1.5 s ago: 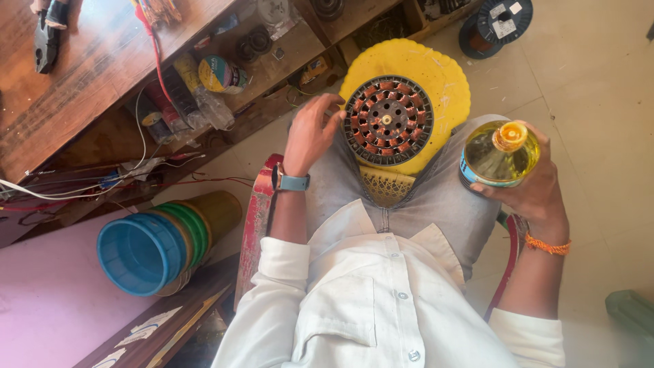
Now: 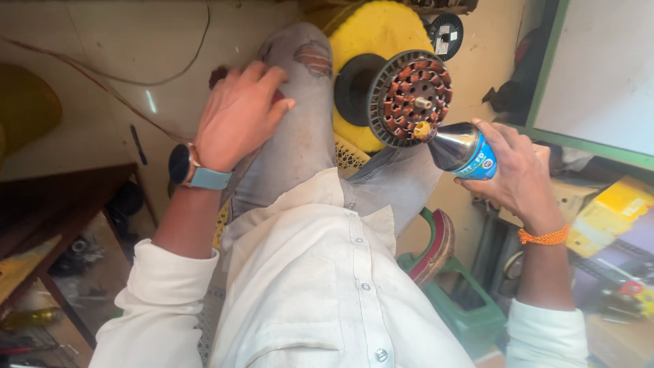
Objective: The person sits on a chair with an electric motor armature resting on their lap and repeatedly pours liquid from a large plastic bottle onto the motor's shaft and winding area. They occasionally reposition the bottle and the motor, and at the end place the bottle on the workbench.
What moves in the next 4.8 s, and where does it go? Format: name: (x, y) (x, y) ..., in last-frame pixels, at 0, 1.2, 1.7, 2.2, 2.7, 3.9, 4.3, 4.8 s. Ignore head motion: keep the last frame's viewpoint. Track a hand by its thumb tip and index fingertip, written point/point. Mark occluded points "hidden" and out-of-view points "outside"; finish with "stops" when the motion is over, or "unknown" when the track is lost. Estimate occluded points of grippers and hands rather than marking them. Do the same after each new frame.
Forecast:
plastic bottle with blue label: (465, 151) (467, 144) (470, 150) (488, 150) (479, 156) (461, 145) (460, 154) (477, 156)
left hand: (288, 106)/(281, 83) (300, 121)/(289, 98) stops
right hand: (460, 185)/(476, 122) (474, 183)/(479, 111) (473, 187)/(482, 118) (486, 187)/(502, 121) (478, 191)/(494, 127) (463, 182)/(474, 112) (461, 189)/(474, 121) (471, 191)/(494, 127)

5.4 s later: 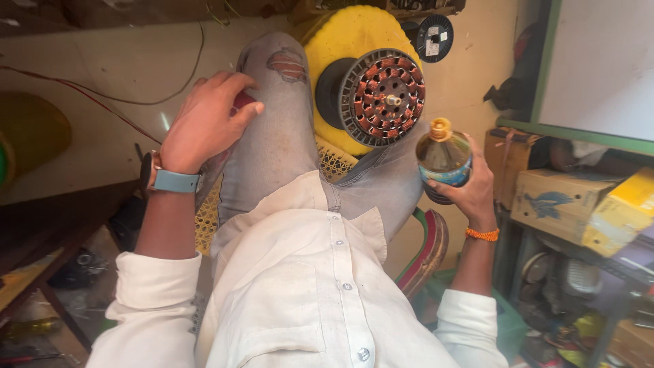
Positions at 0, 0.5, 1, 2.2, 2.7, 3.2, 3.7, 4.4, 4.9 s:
plastic bottle with blue label: (443, 163) (456, 189) (450, 189) (456, 187) (473, 183) (477, 190) (463, 184) (472, 174) (480, 126)
left hand: (259, 110)/(254, 89) (339, 70)/(334, 59) (365, 49)/(361, 44) (296, 103)/(301, 92) (303, 53)/(313, 52) (387, 41)/(378, 52) (303, 81)/(316, 96) (320, 70)/(319, 61) (297, 91)/(297, 73)
right hand: (428, 182)/(467, 135) (437, 207)/(463, 176) (431, 204)/(452, 175) (438, 196)/(473, 167) (452, 194)/(488, 167) (460, 199)/(489, 176) (444, 195)/(482, 174) (448, 186)/(496, 160) (476, 156)/(508, 103)

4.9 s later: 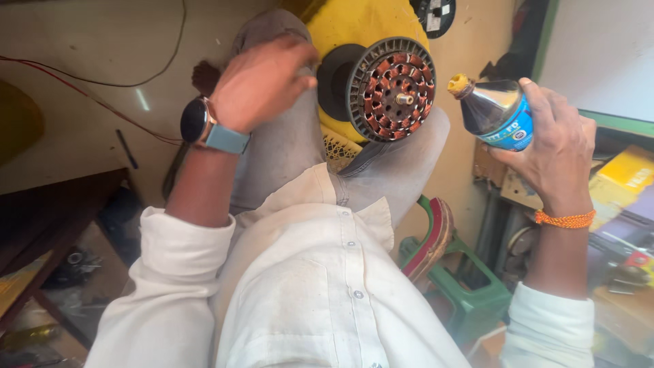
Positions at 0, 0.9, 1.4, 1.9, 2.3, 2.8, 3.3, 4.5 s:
plastic bottle with blue label: (498, 116) (481, 89) (488, 86) (491, 95) (493, 105) (491, 127) (486, 147) (461, 162)
left hand: (309, 79)/(309, 58) (336, 90)/(333, 63) (341, 93)/(339, 67) (339, 95)/(335, 69) (338, 97)/(335, 70) stops
right hand: (491, 146)/(530, 92) (485, 131)/(506, 56) (491, 128)/(512, 52) (491, 134)/(512, 58) (490, 144)/(513, 69) (487, 162)/(514, 92) (480, 181)/(507, 115) (462, 196)/(478, 129)

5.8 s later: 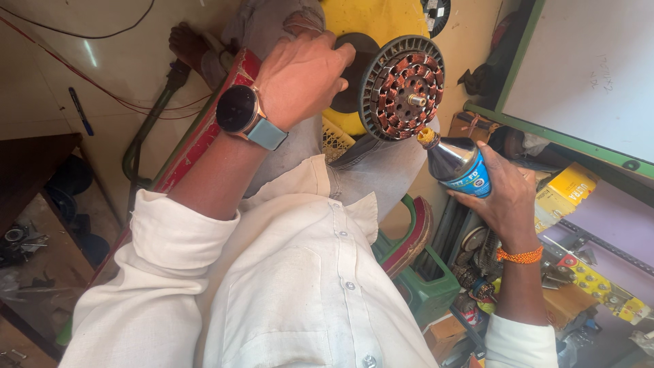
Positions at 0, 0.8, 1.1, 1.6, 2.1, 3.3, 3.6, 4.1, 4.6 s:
plastic bottle with blue label: (459, 167) (475, 152) (478, 145) (489, 124) (484, 133) (474, 132) (454, 159) (505, 115) (484, 90)
left hand: (341, 86)/(338, 63) (337, 84)/(335, 61) (336, 83)/(334, 60) (335, 82)/(333, 59) (334, 82)/(332, 57) (333, 84)/(332, 62) (325, 73)/(327, 51) (324, 74)/(327, 52) (331, 83)/(332, 61)
right hand: (451, 195)/(483, 142) (465, 180)/(495, 128) (469, 175)/(498, 122) (479, 158)/(513, 103) (475, 167)/(503, 105) (467, 161)/(491, 101) (458, 182)/(468, 132) (478, 143)/(533, 84) (481, 127)/(503, 61)

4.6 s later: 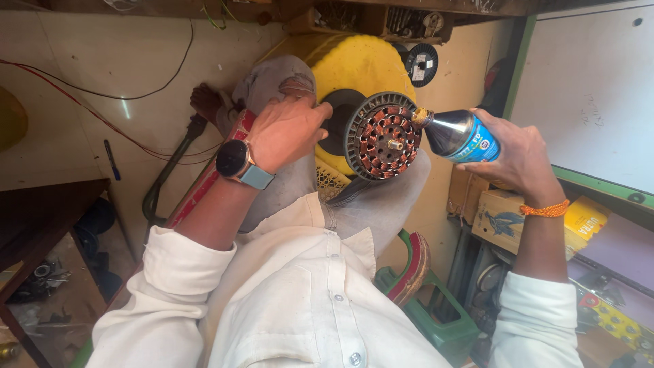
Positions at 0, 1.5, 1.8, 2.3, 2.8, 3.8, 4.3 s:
plastic bottle with blue label: (462, 137) (462, 203) (474, 207) (435, 192) (441, 181) (458, 160) (466, 168)
left hand: (322, 136)/(322, 118) (362, 138)/(368, 108) (391, 146)/(416, 121) (374, 135)/(380, 123) (376, 120)/(383, 108) (459, 236)/(477, 194) (438, 213)/(464, 180)
right hand: (464, 169)/(475, 112) (460, 225)/(476, 186) (469, 227)/(482, 193) (429, 209)/(455, 167) (433, 189)/(461, 141) (457, 169)/(479, 118) (478, 160)/(502, 87)

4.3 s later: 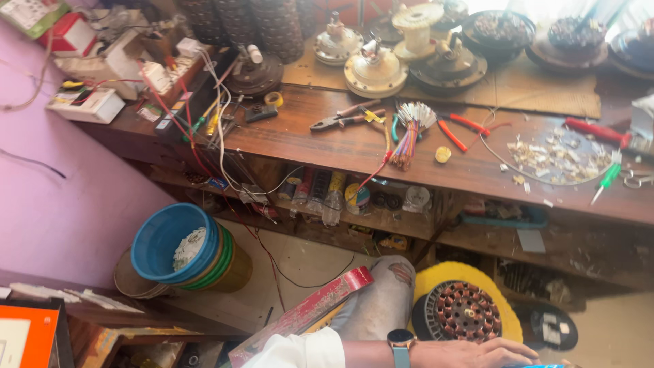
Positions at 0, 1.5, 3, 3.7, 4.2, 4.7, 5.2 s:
plastic bottle with blue label: (540, 366) outside outside outside outside outside outside
round motor armature with copper windings: (461, 314) (477, 329) (477, 316) stops
left hand: outside/(528, 365) (444, 302)/(448, 301) unknown
right hand: (532, 341)/(558, 299) outside outside/(545, 361) outside/(536, 348) outside/(550, 366) outside outside

